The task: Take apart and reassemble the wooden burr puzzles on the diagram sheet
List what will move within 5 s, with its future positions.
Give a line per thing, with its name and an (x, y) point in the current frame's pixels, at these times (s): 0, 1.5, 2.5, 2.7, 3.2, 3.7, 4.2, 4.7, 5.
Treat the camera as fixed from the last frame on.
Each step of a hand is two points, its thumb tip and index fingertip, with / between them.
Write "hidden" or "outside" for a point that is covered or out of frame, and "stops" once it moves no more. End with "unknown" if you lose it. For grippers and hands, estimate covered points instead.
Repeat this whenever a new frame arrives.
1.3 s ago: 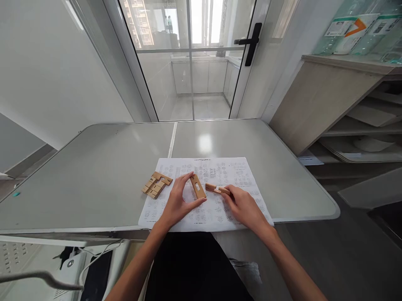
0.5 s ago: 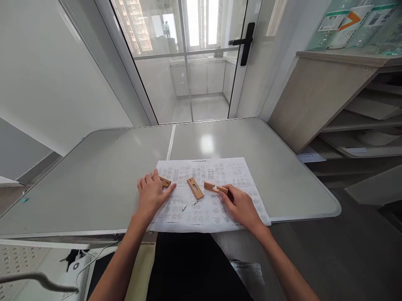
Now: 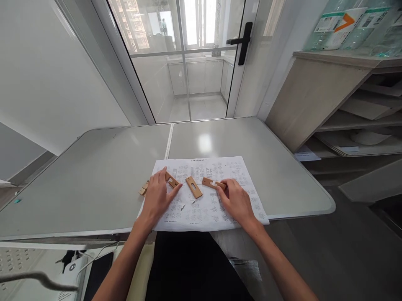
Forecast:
flat wooden piece with closed slot: (193, 187) (204, 183) (197, 190) (198, 191) (200, 194) (184, 187) (183, 189) (186, 191) (186, 191)
flat wooden piece with side notch: (214, 184) (216, 184) (216, 184) (216, 184) (216, 184) (212, 185) (214, 185) (202, 192) (202, 191)
flat notched wooden piece with number mark: (171, 181) (197, 188) (203, 186) (204, 186) (204, 187) (186, 183) (185, 183) (187, 186) (184, 186)
left hand: (180, 184)/(168, 167) (190, 188)/(194, 185) (201, 191)/(197, 204) (203, 192)/(200, 204) (200, 195)/(199, 205) (185, 189)/(184, 199) (184, 190)/(187, 198) (189, 194)/(189, 199) (190, 195)/(189, 199)
right hand: (220, 187)/(220, 187) (209, 191)/(205, 197) (210, 202)/(199, 187) (211, 203)/(202, 193) (211, 205)/(205, 204) (215, 191)/(214, 185) (218, 188)/(220, 190) (205, 194)/(203, 201) (203, 194)/(201, 200)

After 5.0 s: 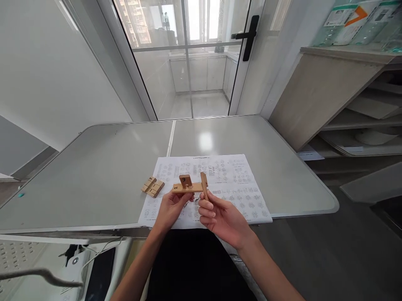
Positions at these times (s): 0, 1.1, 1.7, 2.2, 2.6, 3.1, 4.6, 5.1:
flat wooden piece with closed slot: (188, 188) (192, 192) (193, 192) (195, 192) (196, 192) (197, 188) (244, 155) (244, 155)
flat wooden piece with side notch: (205, 187) (195, 190) (198, 190) (196, 191) (194, 195) (196, 192) (243, 157) (243, 157)
flat notched wooden piece with number mark: (186, 183) (189, 188) (191, 187) (193, 186) (193, 187) (195, 184) (243, 153) (243, 153)
left hand: (192, 191)/(191, 196) (195, 197)/(197, 200) (195, 196)/(185, 178) (195, 199)/(192, 184) (197, 203)/(190, 179) (196, 199)/(185, 176) (165, 188)/(144, 176) (164, 184)/(152, 175)
right hand: (205, 191)/(204, 197) (194, 197)/(195, 200) (197, 197)/(198, 197) (196, 198)/(196, 198) (193, 198)/(195, 199) (192, 193)/(194, 196) (234, 184)/(235, 193) (235, 183)/(236, 191)

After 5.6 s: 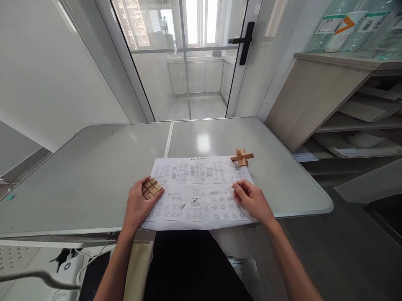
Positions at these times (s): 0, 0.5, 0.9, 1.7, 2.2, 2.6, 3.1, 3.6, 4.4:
pale notched wooden stick: (148, 185) (147, 186) (146, 186) (146, 186) (196, 197) (200, 198) (196, 198) (194, 197) (190, 199)
pale notched wooden stick: (151, 188) (149, 189) (148, 189) (149, 189) (203, 197) (207, 197) (199, 201) stops
pale notched wooden stick: (155, 191) (154, 192) (153, 193) (154, 192) (209, 195) (212, 197) (212, 198) (215, 193) (197, 199)
left hand: (162, 189)/(150, 178) (162, 190)/(152, 179) (161, 190)/(152, 179) (161, 189)/(149, 177) (211, 205)/(204, 180) (214, 209)/(210, 181) (204, 210)/(200, 189) (201, 208)/(196, 186) (202, 210)/(197, 190)
right hand: (233, 184)/(234, 192) (232, 183)/(233, 192) (232, 184)/(233, 192) (233, 183)/(233, 191) (234, 181)/(234, 190) (234, 182)/(234, 190) (217, 205)/(218, 199) (213, 201)/(215, 198) (203, 202)/(201, 198)

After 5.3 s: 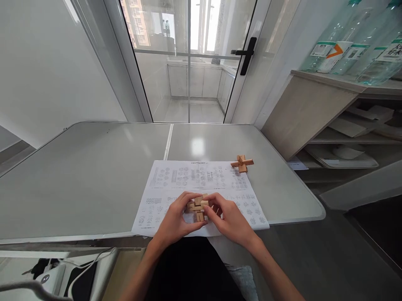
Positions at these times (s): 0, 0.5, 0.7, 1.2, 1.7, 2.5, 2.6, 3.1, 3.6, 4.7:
pale notched wooden stick: (199, 210) (198, 207) (197, 205) (195, 202) (195, 201) (195, 203) (196, 205) (200, 209) (197, 207) (236, 192)
pale notched wooden stick: (208, 206) (208, 206) (208, 206) (211, 205) (206, 206) (200, 205) (200, 203) (200, 206) (196, 205) (235, 189)
pale notched wooden stick: (197, 206) (197, 202) (196, 199) (196, 197) (194, 197) (193, 199) (194, 200) (200, 204) (195, 205) (234, 189)
left hand: (204, 220)/(203, 198) (205, 219)/(202, 196) (205, 214)/(198, 193) (203, 212)/(194, 192) (202, 211)/(193, 191) (203, 216)/(195, 192) (204, 217)/(196, 193) (208, 224)/(202, 196) (205, 221)/(197, 194) (205, 217)/(200, 193)
right hand: (204, 206)/(202, 204) (207, 201)/(205, 200) (211, 204)/(211, 200) (212, 208)/(211, 206) (207, 209)/(205, 205) (205, 203)/(200, 201) (206, 202)/(197, 202) (203, 204)/(196, 200) (205, 201)/(201, 209) (242, 187)/(243, 201)

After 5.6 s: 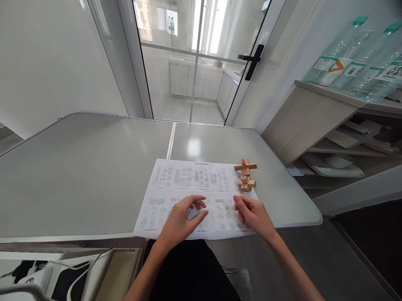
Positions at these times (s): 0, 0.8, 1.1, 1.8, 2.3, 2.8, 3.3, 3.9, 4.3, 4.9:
flat wooden piece with closed slot: (246, 166) (246, 166) (246, 166) (246, 166) (246, 166) (246, 166) (246, 166) (246, 166) (245, 168) (212, 187)
flat wooden piece with side notch: (245, 168) (245, 168) (245, 168) (245, 168) (245, 168) (245, 168) (245, 168) (245, 168) (245, 170) (212, 185)
flat notched wooden piece with number mark: (245, 165) (245, 165) (245, 165) (245, 165) (245, 165) (245, 165) (245, 165) (245, 165) (244, 167) (212, 186)
left hand: (207, 211)/(207, 201) (204, 204)/(204, 198) (204, 204)/(204, 198) (205, 204)/(204, 198) (204, 204)/(204, 198) (204, 204)/(204, 198) (204, 206)/(205, 201) (204, 207)/(205, 202) (203, 208)/(205, 204) (206, 212)/(194, 189)
right hand: (234, 197)/(237, 213) (236, 194)/(236, 206) (236, 193)/(236, 206) (236, 193)/(236, 206) (235, 193)/(236, 205) (236, 193)/(236, 206) (241, 193)/(241, 206) (255, 170)/(253, 168) (251, 168)/(251, 170) (223, 185)/(220, 186)

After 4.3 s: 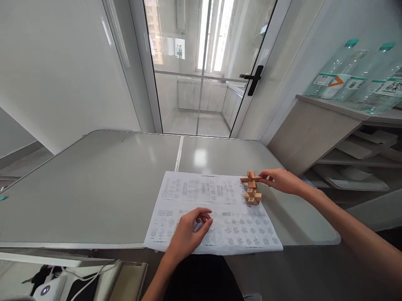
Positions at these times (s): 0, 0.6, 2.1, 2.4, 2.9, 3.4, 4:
flat wooden piece with closed slot: (252, 180) (217, 197) (218, 215) (219, 217) stops
flat wooden piece with side notch: (252, 181) (218, 196) (217, 221) (217, 222) (206, 190) (175, 189) (179, 188)
flat notched wooden piece with number mark: (251, 178) (217, 196) (214, 217) stops
left hand: (211, 219)/(213, 215) (214, 223)/(203, 200) (223, 242)/(212, 200) (221, 242)/(212, 201) (211, 203)/(196, 177) (183, 194)/(169, 181) (202, 210)/(200, 199)
right hand: (258, 179)/(259, 182) (230, 197)/(228, 198) (221, 220)/(220, 222) stops

